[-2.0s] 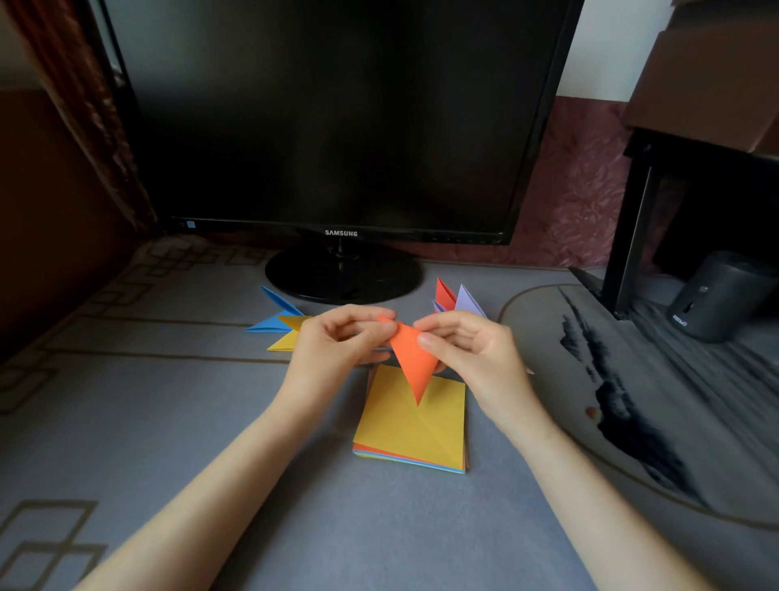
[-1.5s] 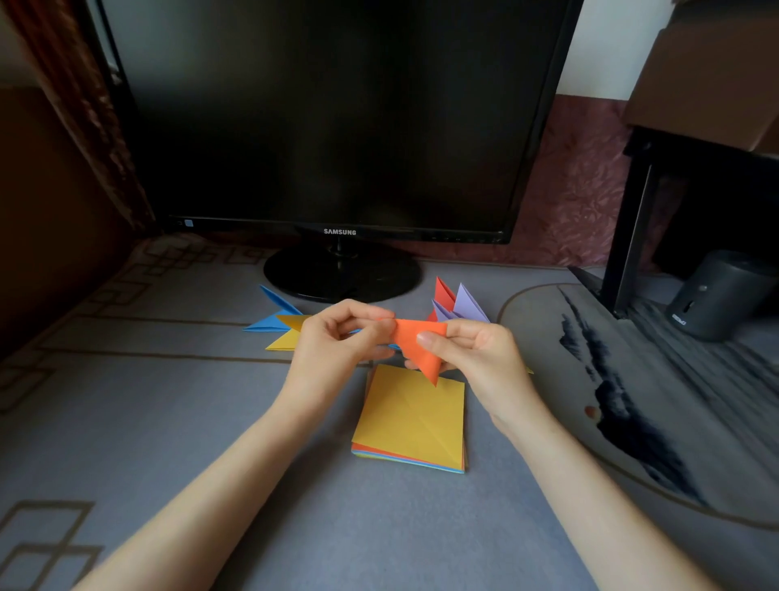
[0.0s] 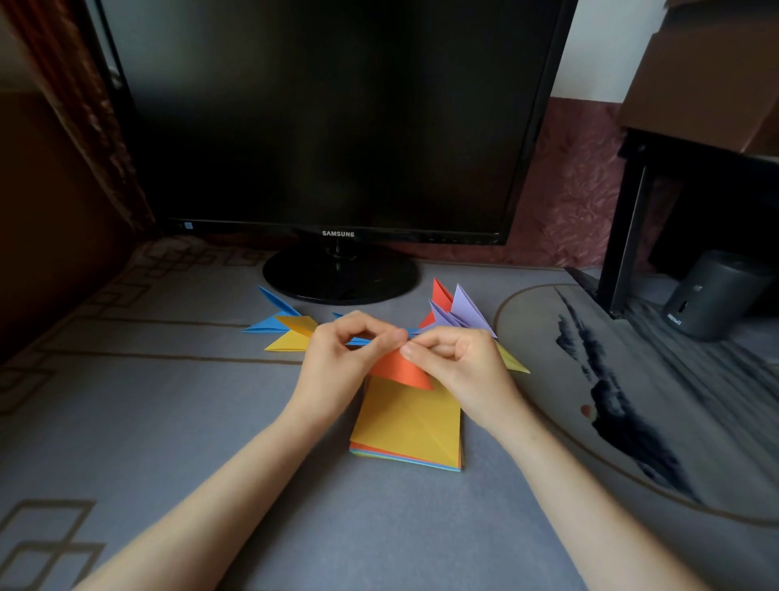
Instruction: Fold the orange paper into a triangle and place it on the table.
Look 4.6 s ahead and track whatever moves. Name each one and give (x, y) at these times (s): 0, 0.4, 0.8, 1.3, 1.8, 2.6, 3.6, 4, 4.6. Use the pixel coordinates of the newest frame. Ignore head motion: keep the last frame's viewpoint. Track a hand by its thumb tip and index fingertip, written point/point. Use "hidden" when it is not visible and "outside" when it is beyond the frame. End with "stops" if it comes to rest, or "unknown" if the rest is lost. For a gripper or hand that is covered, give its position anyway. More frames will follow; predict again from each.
orange origami paper: (400, 368) (374, 345) (314, 331) (316, 349) (291, 339) stops
yellow origami paper: (408, 417) (408, 417) (408, 417) (408, 414) (403, 384) (397, 349) (410, 336) stops
left hand: (402, 334)/(403, 340) (369, 309)/(369, 323) (307, 294)/(308, 306) (311, 318)/(302, 317) (317, 290)/(312, 294) (386, 338)/(381, 328) (405, 351)/(408, 332) (401, 345)/(406, 335) (401, 346)/(406, 336)
right hand: (403, 348)/(399, 355) (401, 353)/(396, 368) (414, 347)/(409, 358) (397, 406)/(404, 371) (416, 351)/(419, 347) (462, 370)/(397, 341) (421, 339)/(432, 316) (424, 337)/(427, 324) (428, 325)/(427, 325)

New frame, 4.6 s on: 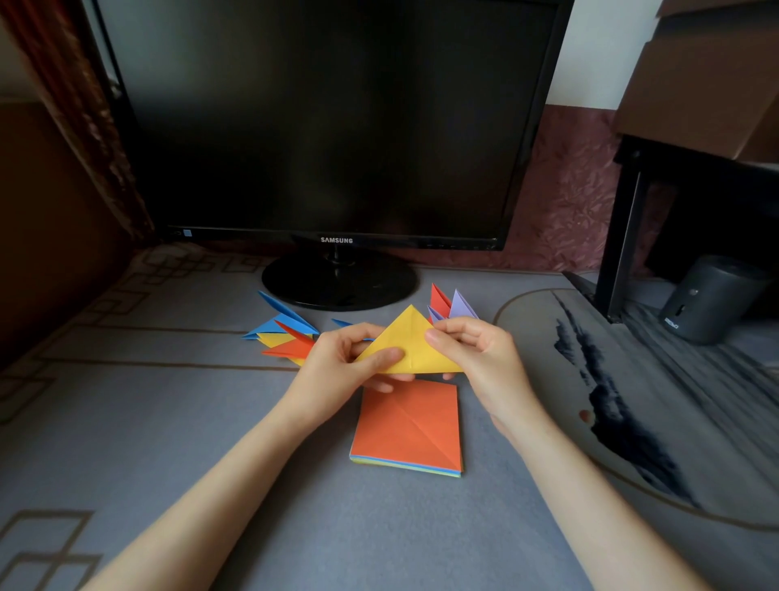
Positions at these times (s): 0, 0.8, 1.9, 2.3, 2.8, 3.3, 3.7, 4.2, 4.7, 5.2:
yellow origami paper: (410, 344) (407, 346) (388, 317) (403, 332) (413, 334) (421, 330) (397, 370) (388, 340) (402, 321) (420, 325)
left hand: (400, 352)/(405, 342) (412, 375)/(402, 353) (399, 344)/(391, 328) (410, 366)/(400, 347) (392, 371)/(408, 343) (386, 386)/(410, 314) (389, 336)/(398, 317) (373, 332)/(378, 321) (382, 339)/(397, 330) (400, 350)/(415, 343)
right hand: (426, 332)/(426, 331) (422, 333)/(421, 335) (448, 318)/(431, 324) (411, 350)/(416, 353) (424, 346)/(432, 347) (435, 336)/(442, 333) (410, 369)/(422, 359) (435, 338)/(423, 321) (420, 342)/(414, 332) (439, 325)/(436, 311)

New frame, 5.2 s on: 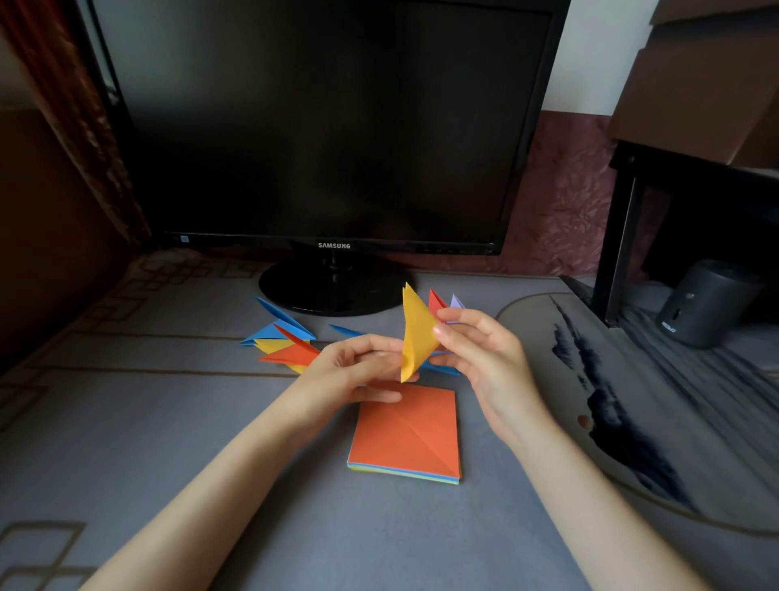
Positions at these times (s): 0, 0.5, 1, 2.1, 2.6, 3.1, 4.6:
yellow origami paper: (417, 331) (410, 359) (416, 352) (419, 364) (416, 355) (417, 365) (314, 356)
left hand: (398, 356)/(413, 349) (384, 338)/(385, 319) (385, 336)/(389, 323) (396, 347)/(400, 351) (401, 347)/(402, 335) (398, 341)/(401, 340) (306, 319)/(302, 332)
right hand: (437, 330)/(434, 317) (420, 342)/(416, 330) (418, 343)/(408, 340) (426, 335)/(413, 344) (427, 335)/(421, 344) (419, 345)/(415, 350) (410, 358)/(409, 373)

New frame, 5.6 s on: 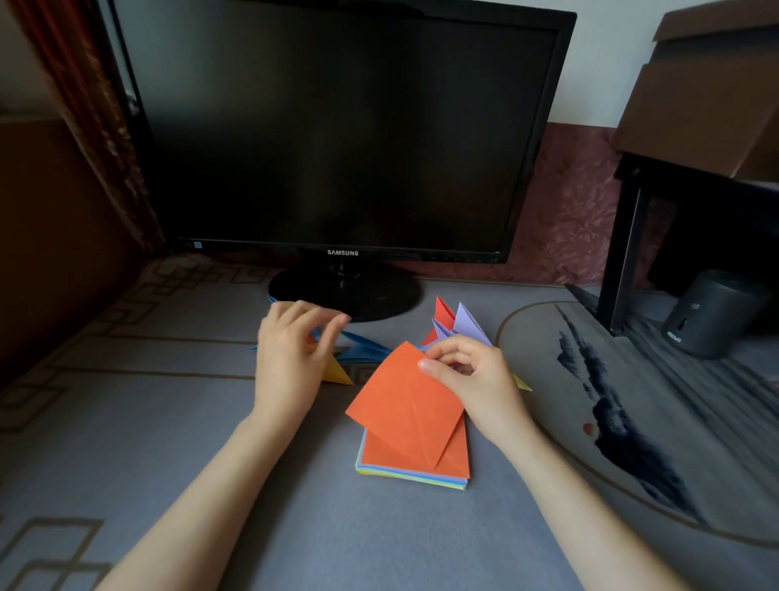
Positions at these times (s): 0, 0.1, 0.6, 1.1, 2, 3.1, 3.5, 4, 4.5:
orange origami paper: (408, 403) (410, 398) (412, 376) (397, 366) (418, 357) (415, 362) (416, 364) (414, 364) (404, 351)
left hand: (344, 316)/(343, 321) (366, 324)/(374, 331) (397, 362)/(395, 347) (379, 350)/(383, 341) (405, 366)/(406, 351) (408, 367)/(407, 354) (416, 375)/(407, 367) (421, 388)/(409, 369) (413, 380)/(406, 364)
right hand: (417, 364)/(422, 360) (423, 359)/(427, 355) (440, 342)/(432, 322) (411, 409)/(394, 373) (430, 346)/(433, 337) (424, 350)/(425, 348) (424, 353)/(426, 350) (423, 353)/(428, 348) (416, 356)/(417, 348)

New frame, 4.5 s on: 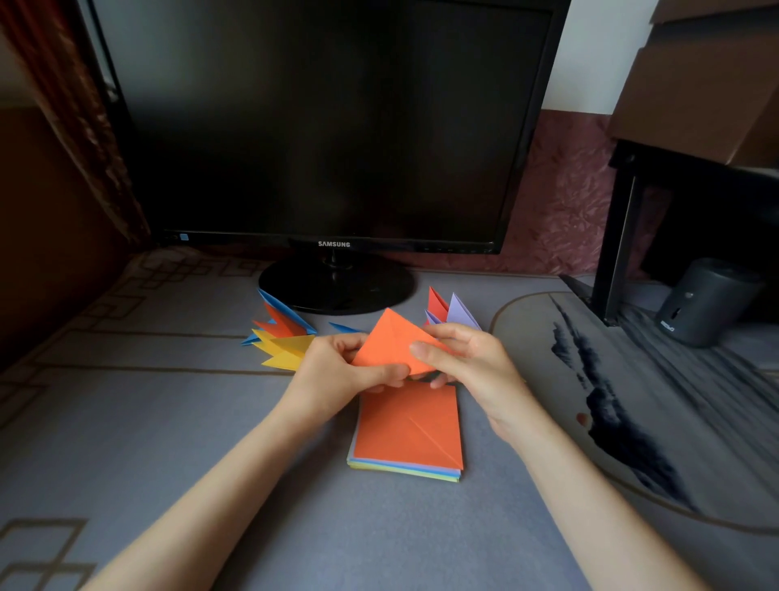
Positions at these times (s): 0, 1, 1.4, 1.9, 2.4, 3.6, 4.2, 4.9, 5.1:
orange origami paper: (396, 344) (394, 327) (368, 320) (398, 333) (416, 331) (399, 348) (407, 346) (394, 337) (396, 335)
left hand: (405, 373)/(399, 357) (405, 350)/(397, 339) (380, 341)/(376, 333) (406, 362)/(404, 352) (402, 377)/(414, 327) (383, 337)/(389, 310) (386, 335)/(397, 320) (372, 332)/(380, 330) (374, 333)/(382, 334)
right hand: (408, 348)/(409, 340) (430, 328)/(430, 358) (481, 300)/(454, 318) (410, 342)/(417, 365) (426, 334)/(437, 358) (411, 345)/(410, 356) (407, 349)/(409, 349) (429, 339)/(425, 313) (415, 368)/(390, 346)

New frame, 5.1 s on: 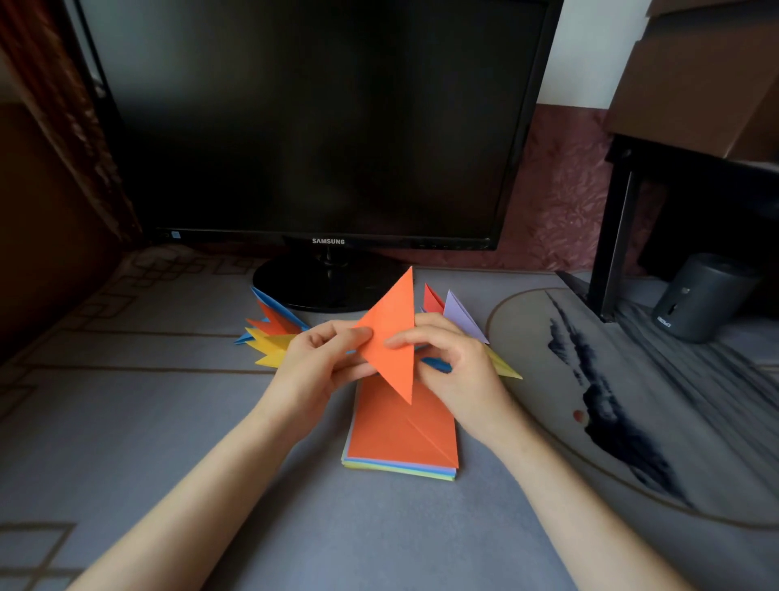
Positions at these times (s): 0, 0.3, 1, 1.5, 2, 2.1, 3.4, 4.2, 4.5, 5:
orange origami paper: (391, 333) (410, 317) (400, 360) (404, 355) (408, 349) (409, 349) (388, 373) (372, 359) (371, 359) (336, 335)
left hand: (368, 331)/(377, 332) (385, 343)/(399, 342) (383, 335)/(384, 315) (382, 333)/(382, 315) (382, 329)/(383, 333) (382, 330)/(384, 335) (391, 336)/(391, 346) (368, 319)/(368, 336) (364, 320)/(366, 335) (320, 303)/(325, 321)
right hand: (411, 366)/(385, 344) (420, 329)/(413, 333) (406, 343)/(396, 328) (407, 340)/(404, 341) (415, 331)/(409, 333) (420, 327)/(409, 334) (392, 351)/(391, 357) (390, 354)/(393, 368) (389, 355)/(400, 374) (397, 346)/(422, 383)

